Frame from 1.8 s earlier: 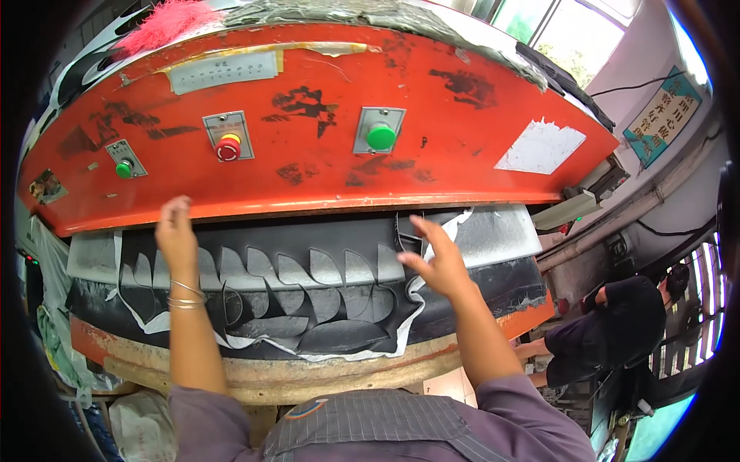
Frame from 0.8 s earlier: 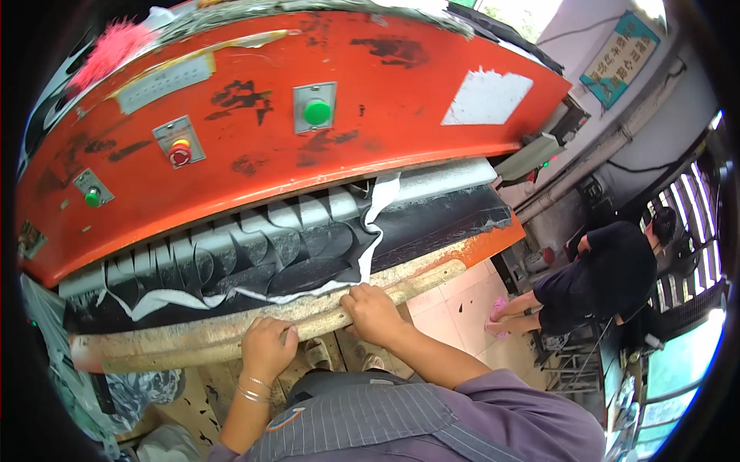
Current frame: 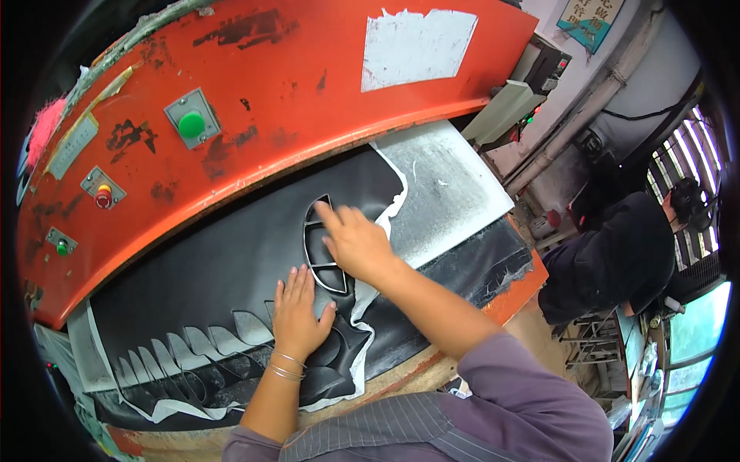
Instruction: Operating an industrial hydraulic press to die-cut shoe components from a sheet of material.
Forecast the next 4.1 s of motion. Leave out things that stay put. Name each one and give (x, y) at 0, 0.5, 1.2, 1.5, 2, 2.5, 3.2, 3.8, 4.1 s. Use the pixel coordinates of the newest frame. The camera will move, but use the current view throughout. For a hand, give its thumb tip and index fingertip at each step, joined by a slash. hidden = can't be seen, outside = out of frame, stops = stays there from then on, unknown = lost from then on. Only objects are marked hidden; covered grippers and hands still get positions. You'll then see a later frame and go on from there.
leaf-shaped metal cutting die: (324, 245) (365, 202) (369, 206) (378, 206) (338, 207) (338, 207) (338, 207) (371, 203) (318, 218)
left hand: (327, 307)/(307, 271) (334, 306)/(317, 274) (352, 274)/(326, 236) (356, 274)/(332, 235) (120, 310)/(99, 306) (143, 412)/(129, 400) (291, 444)/(287, 441) (341, 301)/(334, 265) (274, 301)/(267, 278)
right hand: (324, 238)/(325, 206) (360, 182)/(355, 183) (399, 196)/(397, 169) (403, 194)/(400, 170) (330, 212)/(339, 176) (279, 384)/(291, 345) (342, 372)/(344, 334) (373, 245)/(387, 237) (334, 277)/(350, 270)

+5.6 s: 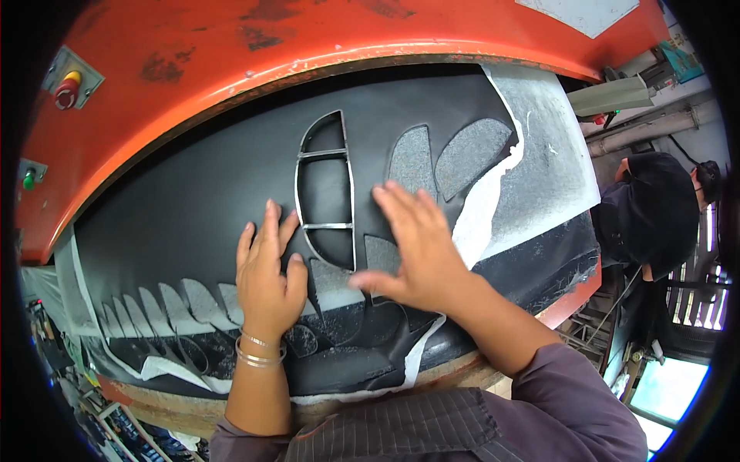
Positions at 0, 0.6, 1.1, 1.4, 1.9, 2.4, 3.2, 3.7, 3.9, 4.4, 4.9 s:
leaf-shaped metal cutting die: (325, 191) (322, 192) (297, 274) (301, 244) (308, 205) (312, 181) (285, 195) (290, 179) (292, 181) (292, 181) hidden
left hand: (291, 259)/(270, 201) (305, 255)/(283, 200) (61, 327)/(66, 307) unknown
right hand: (359, 269)/(386, 193) (350, 258)/(361, 192) (323, 263)/(400, 159) (248, 388)/(380, 321) (326, 411)/(318, 404) (273, 271)/(328, 217) (289, 271)/(304, 200) (297, 261)/(309, 211) (285, 269)/(322, 202) (214, 317)/(268, 291) (237, 401)/(264, 361)

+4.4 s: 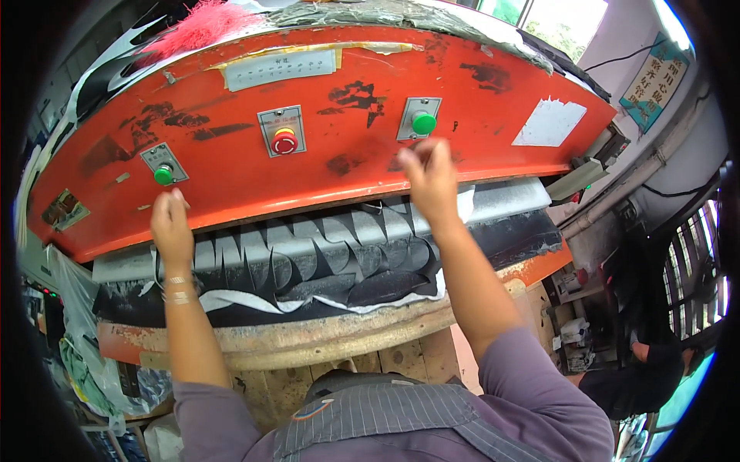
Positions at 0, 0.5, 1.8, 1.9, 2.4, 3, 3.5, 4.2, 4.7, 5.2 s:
leaf-shaped metal cutting die: (372, 207) hidden (362, 218) (379, 197) (450, 183) (401, 205) (401, 205) (398, 205) (411, 206) (411, 206)
left hand: (178, 197)/(182, 214) (186, 214)/(190, 227) (335, 268)/(334, 269) (337, 239)/(337, 234) (394, 231)/(393, 215) (394, 236)/(386, 212) (392, 237)/(385, 215) (391, 236)/(384, 214) (303, 209)/(300, 194) (320, 320)/(318, 318)
right hand: (396, 160)/(411, 158) (394, 182)/(400, 183) (357, 212)/(356, 212) (385, 180)/(384, 180) (460, 173)/(461, 173) (405, 185)/(399, 178) (419, 203)/(422, 171) (415, 203)/(416, 171) (429, 191)/(439, 169) (389, 248)/(396, 237)

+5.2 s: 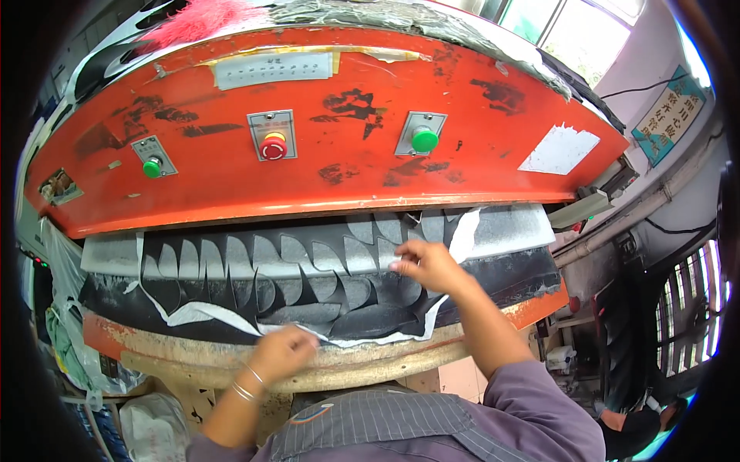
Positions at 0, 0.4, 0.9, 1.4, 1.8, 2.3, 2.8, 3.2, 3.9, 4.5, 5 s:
leaf-shaped metal cutting die: (413, 218) (413, 216) (414, 213) (339, 246) (332, 248) (334, 253) (332, 305) (334, 315) (337, 333) (288, 428) (305, 347)
stack of dark cut shoe pieces: hidden hidden hidden hidden hidden hidden hidden hidden hidden (282, 414) (267, 351)
left hand: (311, 338)/(308, 335) (332, 360)/(329, 360) (334, 394)/(328, 394) (289, 332)/(286, 320) (311, 293)/(303, 249) (313, 297)/(308, 255) (141, 244)/(149, 249) (266, 396)/(264, 392) (298, 438)/(295, 432) (287, 408)/(288, 381) (283, 357)/(271, 331)
right hand: (391, 267)/(399, 255) (359, 367)/(373, 351) (403, 257)/(421, 239) (337, 296)/(351, 288) (329, 301)/(339, 291) (334, 303)/(344, 296) (426, 227)/(442, 225) (312, 417)/(316, 394) (321, 344)/(358, 314) (298, 447)/(291, 417) (303, 364)/(330, 328)

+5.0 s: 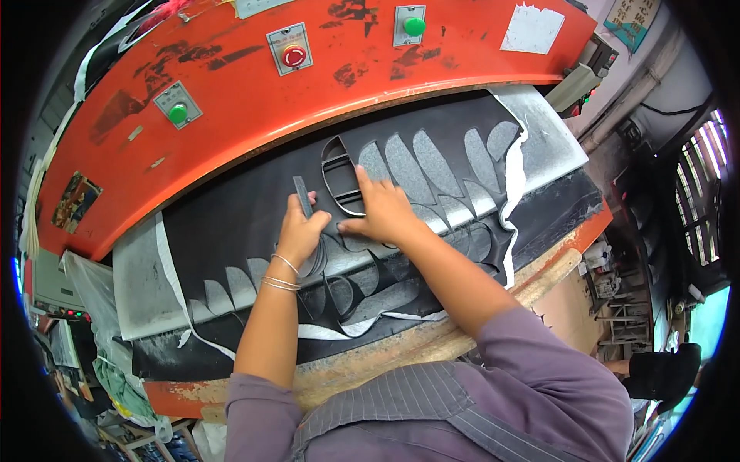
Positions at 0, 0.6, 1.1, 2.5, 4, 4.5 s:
leaf-shaped metal cutting die: (342, 178) (349, 178) (364, 208) (358, 178) (333, 222) (333, 222)
stack of dark cut shoe pieces: (308, 219) (323, 218) (176, 214) (239, 264) (205, 227) (188, 275)
left hand: (324, 215)/(308, 199) (340, 227)/(319, 189) (191, 213)/(161, 208) (250, 255)/(264, 253) (217, 235)/(197, 228) (218, 294)/(192, 282)
right hand: (347, 223)/(364, 169) (360, 226)/(375, 177) (468, 51)/(525, 29) (348, 201)/(363, 183) (499, 58)/(536, 58) (503, 118)/(488, 125)

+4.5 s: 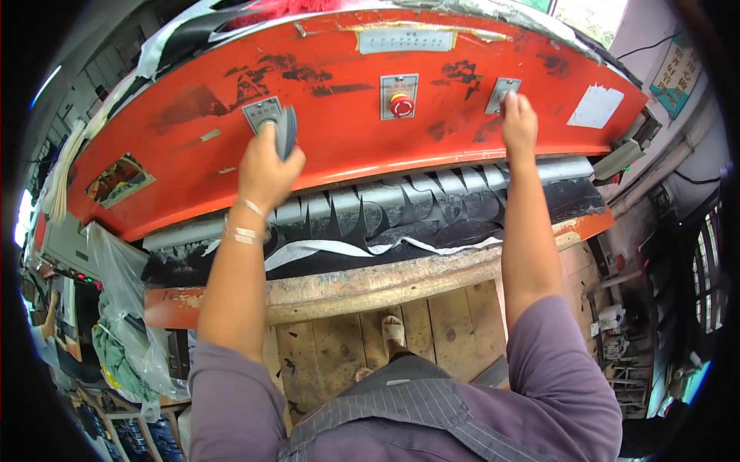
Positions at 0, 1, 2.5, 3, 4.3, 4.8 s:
leaf-shaped metal cutting die: (379, 188) (379, 188) (379, 188) hidden (402, 256) (339, 254)
stack of dark cut shoe pieces: (286, 135) (316, 301) (305, 240) (284, 199) (238, 317) (307, 286)
left hand: (299, 155)/(284, 143) (325, 321)/(312, 303) (324, 239)/(317, 226) (299, 211)/(290, 198) (249, 312)/(259, 308) (319, 287)/(320, 271)
right hand: (509, 103)/(501, 110) (373, 269)/(393, 248) (379, 230)/(412, 195) (490, 119)/(522, 114) (379, 258)/(397, 240) (341, 301)/(358, 260)

